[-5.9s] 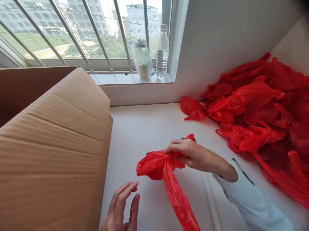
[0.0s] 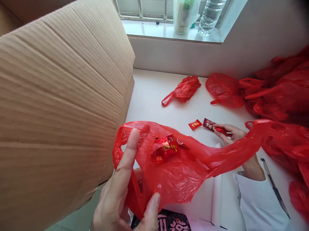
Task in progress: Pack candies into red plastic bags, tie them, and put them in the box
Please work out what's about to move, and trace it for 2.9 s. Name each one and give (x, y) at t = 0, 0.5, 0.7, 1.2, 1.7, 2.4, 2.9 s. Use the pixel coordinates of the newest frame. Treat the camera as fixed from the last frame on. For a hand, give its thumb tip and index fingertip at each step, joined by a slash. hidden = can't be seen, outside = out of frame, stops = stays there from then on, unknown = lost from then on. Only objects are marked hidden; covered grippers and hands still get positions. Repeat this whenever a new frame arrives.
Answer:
red plastic bag: (169, 164) (167, 167) (172, 171) hidden hidden (178, 196) (157, 220)
small red wrapped candy: (222, 131) (216, 135) stops
right hand: (216, 131)/(215, 125) (244, 156)/(235, 148) unknown

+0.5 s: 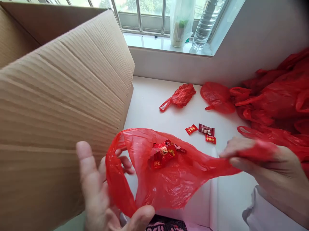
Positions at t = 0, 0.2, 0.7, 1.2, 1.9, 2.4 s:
red plastic bag: (167, 170) (172, 173) (209, 193) (184, 221) (178, 191) (160, 215)

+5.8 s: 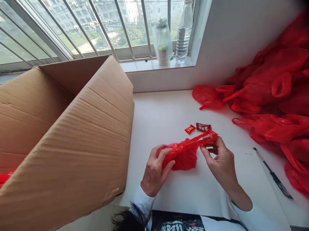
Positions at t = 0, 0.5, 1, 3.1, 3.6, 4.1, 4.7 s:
red plastic bag: (182, 155) (177, 154) (177, 150) (172, 171) (180, 165) (183, 146) (176, 171)
left hand: (171, 160)/(173, 151) (165, 149)/(166, 152) (169, 154)/(176, 145) (149, 201)/(156, 209) (164, 171)/(160, 189) (180, 170)/(179, 160) (161, 182)/(162, 176)
right hand: (202, 146)/(205, 141) (190, 148)/(188, 151) (184, 149)/(180, 134) unknown

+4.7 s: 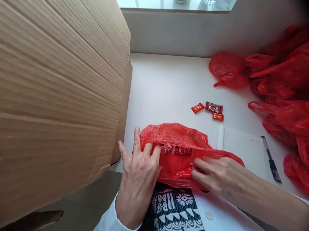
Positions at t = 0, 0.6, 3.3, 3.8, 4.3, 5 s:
red plastic bag: (179, 154) (186, 149) (191, 148) (190, 149) (181, 149) (187, 153)
left hand: (156, 161)/(158, 155) (166, 138)/(168, 135) (203, 143)/(161, 112) (243, 183)/(222, 162) (191, 110)/(213, 141) (188, 161)/(194, 160)
right hand: (203, 172)/(200, 179) (239, 100)/(231, 101) unknown

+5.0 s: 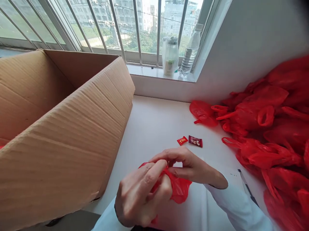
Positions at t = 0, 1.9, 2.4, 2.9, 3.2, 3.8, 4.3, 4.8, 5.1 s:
red plastic bag: (174, 185) (51, 103) hidden hidden hidden hidden hidden hidden hidden
red plastic bag: (251, 153) (251, 153) (251, 153) (233, 129) (197, 136) (172, 171) (163, 174) (163, 175) (164, 171)
right hand: (165, 170)/(152, 163) (13, 12)/(33, 46) (231, 130)/(236, 126) (253, 131)/(247, 129) (216, 137)/(207, 133) (182, 182)/(172, 165) (177, 169)/(172, 171) (176, 172)/(174, 178) (198, 183)/(196, 164)

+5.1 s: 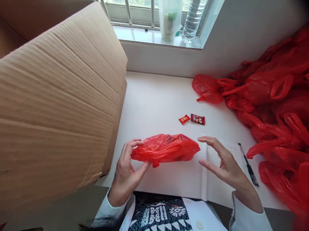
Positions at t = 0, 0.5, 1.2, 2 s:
red plastic bag: (165, 149) (166, 157) (168, 178) (193, 156)
left hand: (147, 156)/(145, 143) (142, 153)/(143, 154) (151, 201)/(142, 187) (179, 159)/(184, 152)
right hand: (200, 158)/(199, 140) (215, 144)/(222, 147) (193, 194)/(204, 194) (199, 161)/(194, 139)

